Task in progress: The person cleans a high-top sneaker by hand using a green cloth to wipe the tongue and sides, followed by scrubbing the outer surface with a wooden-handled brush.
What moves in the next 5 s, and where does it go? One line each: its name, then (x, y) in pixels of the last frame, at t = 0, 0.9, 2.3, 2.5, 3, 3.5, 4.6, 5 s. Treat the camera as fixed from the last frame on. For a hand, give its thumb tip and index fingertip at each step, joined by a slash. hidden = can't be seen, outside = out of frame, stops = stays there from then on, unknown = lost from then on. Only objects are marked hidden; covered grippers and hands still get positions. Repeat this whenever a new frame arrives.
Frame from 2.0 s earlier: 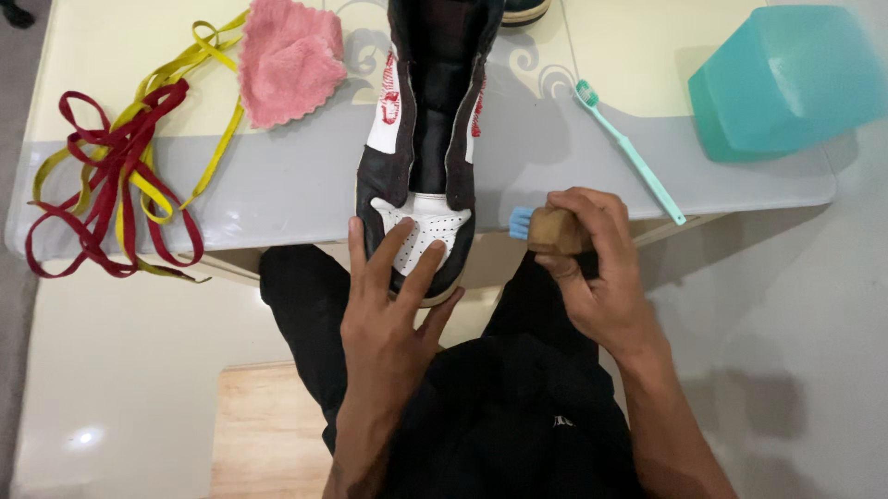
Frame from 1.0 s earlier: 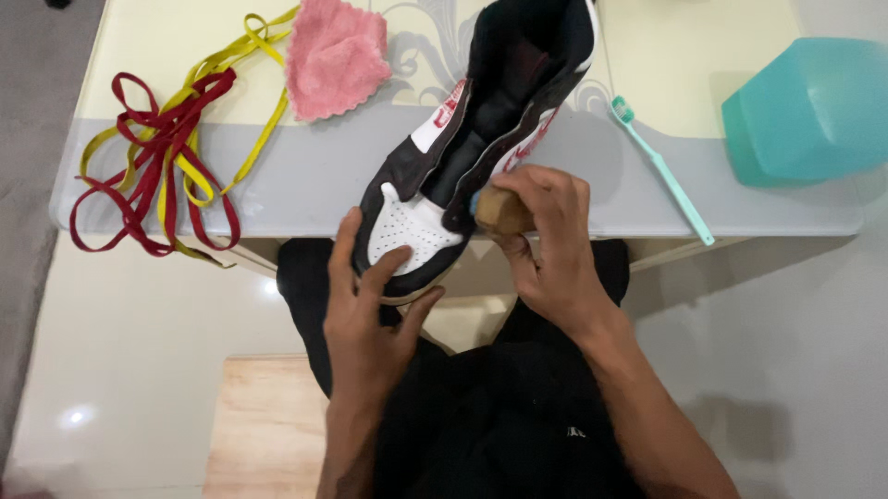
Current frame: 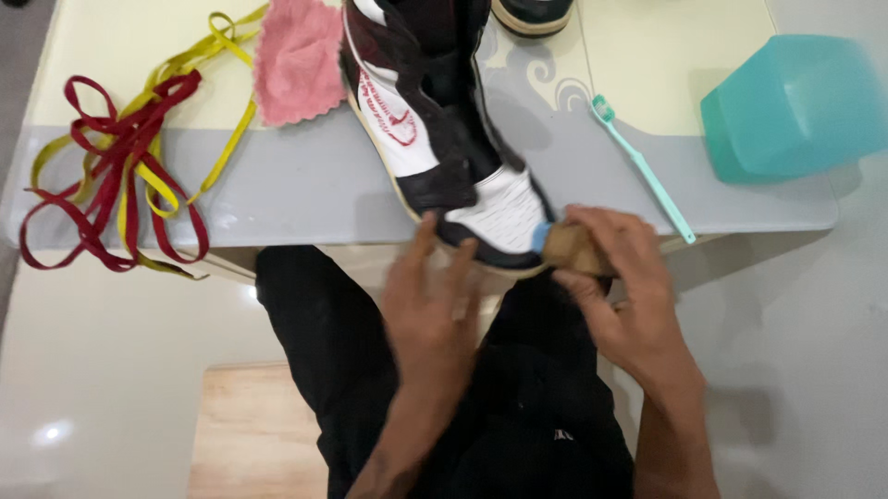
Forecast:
black and white high-top sneaker with red stitching: (444, 139) (467, 111) (460, 113) (457, 117) (448, 157) (440, 175) stops
wooden brush with blue bristles: (569, 247) (541, 253) (554, 213) (540, 208) (546, 256) (609, 193) (611, 218) (583, 237)
left hand: (470, 271)/(469, 243) (455, 254)/(465, 237) (453, 241)/(470, 228) (459, 242)/(476, 226) (457, 258)/(469, 240) (504, 277)/(507, 241) (498, 281)/(502, 234) (498, 288)/(492, 233)
right hand: (559, 271)/(569, 214) (532, 274)/(532, 227) (547, 198)/(539, 191) (532, 184)/(533, 187) (542, 229)/(532, 244) (600, 219)/(610, 161) (604, 238)/(617, 186) (575, 261)/(585, 204)

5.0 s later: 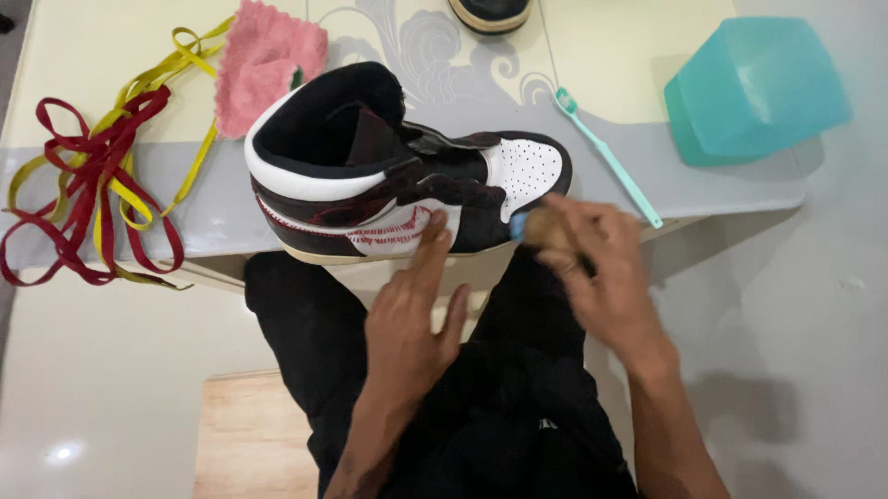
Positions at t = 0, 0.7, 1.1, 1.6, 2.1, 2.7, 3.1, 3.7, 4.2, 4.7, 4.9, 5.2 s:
wooden brush with blue bristles: (542, 229) (534, 204) (548, 206) (534, 207) (523, 194) (488, 233) (519, 205) (472, 220) (456, 231) (440, 225) (509, 203) (450, 227)
left hand: (464, 283)/(450, 230) (402, 294)/(427, 284) (401, 288)/(428, 286) (400, 284)/(428, 286) (399, 286)/(429, 290) (400, 283)/(430, 292) (397, 285)/(427, 294) (400, 282)/(431, 291) (348, 266)/(229, 226) (366, 254)/(253, 201) (367, 265)/(256, 213) (359, 279)/(276, 228)
right hand: (537, 253)/(542, 197) (534, 219)/(533, 166) (540, 228)/(548, 172) (526, 228)/(531, 167) (516, 211)/(522, 150) (479, 253)/(484, 199) (513, 222)/(522, 164) (467, 237)/(468, 178) (460, 250)/(459, 201) (443, 248)/(443, 197) (502, 228)/(508, 172) (441, 254)/(448, 203)

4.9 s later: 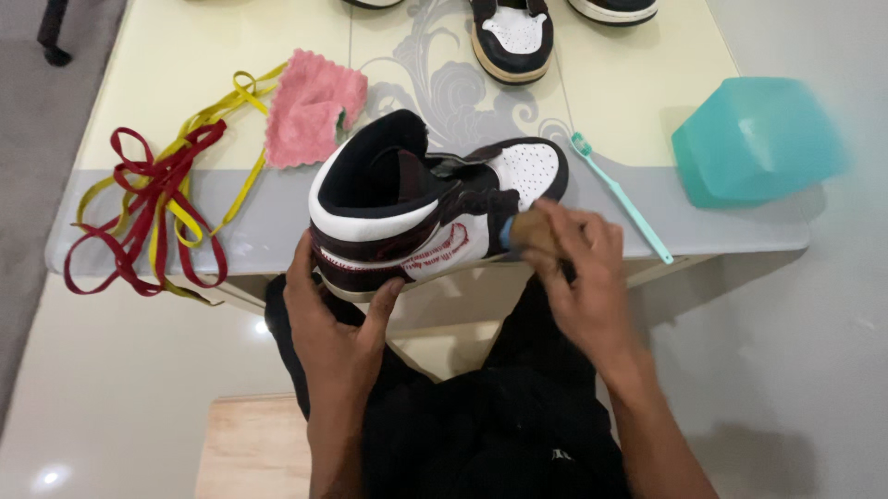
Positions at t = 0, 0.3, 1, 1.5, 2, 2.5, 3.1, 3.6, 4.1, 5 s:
black and white high-top sneaker with red stitching: (423, 202) (424, 211) (430, 212) (412, 210) stops
wooden brush with blue bristles: (530, 233) (475, 253) (514, 222) (518, 234) (487, 264) (493, 244) (479, 232) (478, 237) (500, 230) (515, 250)
left hand: (399, 283)/(303, 233) (392, 296)/(320, 246) (448, 310)/(356, 253) (351, 301)/(306, 266) (396, 263)/(376, 212) (377, 261)/(367, 211) (378, 256)/(368, 208) (380, 260)/(371, 214) stops
right hand: (523, 255)/(530, 205) (466, 277)/(475, 231) (510, 240)/(523, 198) (514, 249)/(519, 205) (489, 276)/(481, 241) (496, 258)/(491, 216) (480, 252)/(479, 202) (477, 251)/(473, 205) (497, 251)/(500, 199) (517, 264)/(518, 222)

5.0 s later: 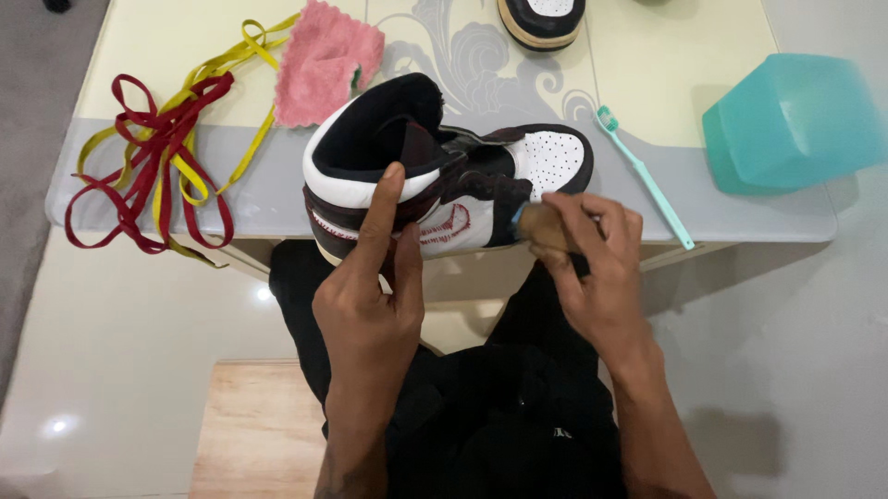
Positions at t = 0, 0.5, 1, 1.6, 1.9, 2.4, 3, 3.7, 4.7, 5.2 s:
black and white high-top sneaker with red stitching: (433, 176) (432, 176) (434, 174) (434, 177) (441, 177) (438, 179) (436, 174) (444, 171) (447, 163) (459, 154)
wooden brush with blue bristles: (541, 227) (525, 241) (520, 247) (530, 222) (512, 252) (517, 256) (538, 209) (485, 227) (505, 222) (509, 243)
left hand: (408, 231)/(393, 175) (409, 236)/(395, 181) (410, 234)/(396, 180) (412, 237)/(395, 179) (397, 259)/(407, 225) (388, 250)/(285, 209) (398, 252)/(302, 200) (431, 259)/(338, 204) (429, 276)/(356, 210) (442, 279)/(388, 214)
right hand: (542, 242)/(547, 198) (528, 261)/(534, 214) (526, 266)/(524, 220) (524, 238)/(532, 191) (511, 266)/(508, 222) (515, 273)/(515, 226) (530, 227)/(540, 176) (480, 242)/(489, 194) (525, 246)/(514, 201) (501, 266)/(514, 218)

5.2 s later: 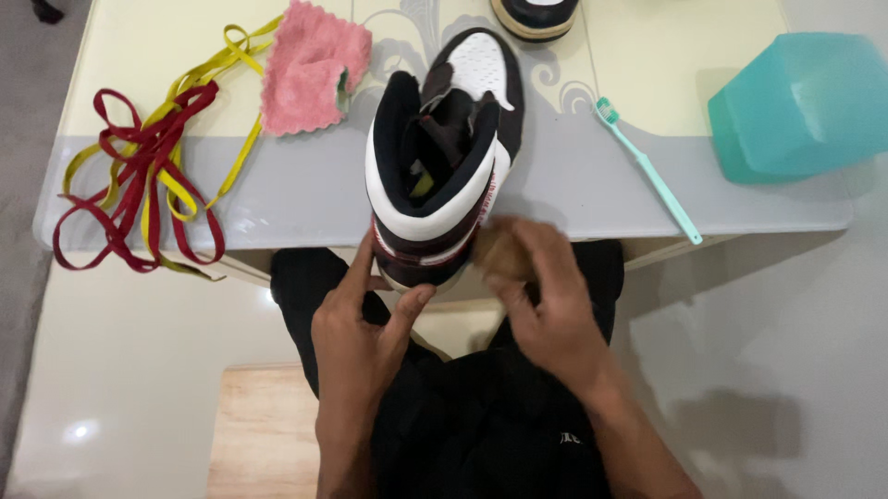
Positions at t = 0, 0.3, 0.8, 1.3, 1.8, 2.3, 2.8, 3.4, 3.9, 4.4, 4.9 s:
black and white high-top sneaker with red stitching: (444, 159) (445, 154) (443, 158) (439, 160) (445, 155) (442, 151) (442, 162) (436, 188) (435, 182) stops
wooden brush with blue bristles: (499, 251) (530, 264) (527, 267) (528, 259) (529, 262) (526, 277) (560, 282) (552, 281) (527, 245) (511, 248) (498, 259)
left hand: (432, 290)/(374, 225) (444, 290)/(407, 239) (434, 288)/(403, 230) (435, 287)/(392, 231) (460, 296)/(397, 224) (485, 289)/(393, 226) (483, 272)/(377, 215) (429, 282)/(310, 209) (392, 268)/(296, 191) (386, 287)/(348, 266) (435, 238)/(380, 173)
right hand: (492, 275)/(504, 224) (533, 259)/(548, 221) (525, 275)/(541, 228) (519, 277)/(544, 219) (532, 261)/(568, 210) (531, 273)/(552, 215) (566, 276)/(584, 222) (558, 284)/(572, 227) (521, 265)/(544, 210) (536, 265)/(514, 228) (508, 271)/(483, 243)

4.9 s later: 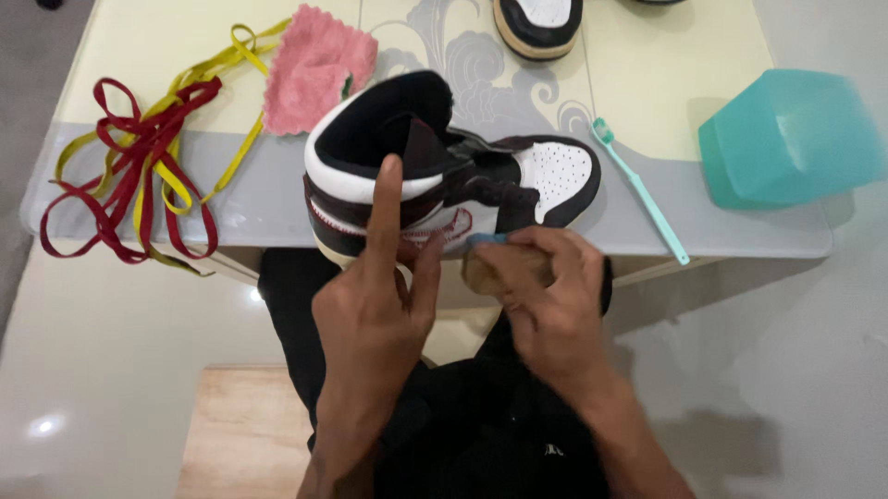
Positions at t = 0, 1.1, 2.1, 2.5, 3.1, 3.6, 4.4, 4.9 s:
black and white high-top sneaker with red stitching: (437, 180) (433, 168) (430, 161) (432, 163) (427, 159) (420, 154) (427, 148) (437, 151)
wooden brush with blue bristles: (497, 265) (528, 241) (554, 239) (562, 234) (583, 250) (540, 297) (532, 279) (543, 256)
left hand: (436, 240)/(387, 172) (413, 243)/(423, 217) (417, 245)/(416, 214) (476, 261)/(482, 224) (457, 261)/(460, 226) (433, 249)/(409, 212) (421, 246)/(400, 197) (484, 299)/(424, 220)
right hand: (506, 278)/(483, 249) (531, 255)/(518, 213) (555, 262)/(561, 211) (563, 262)/(569, 202) (585, 255)/(597, 203) (544, 310)/(539, 254) (536, 306)/(534, 239) (548, 277)/(549, 218)

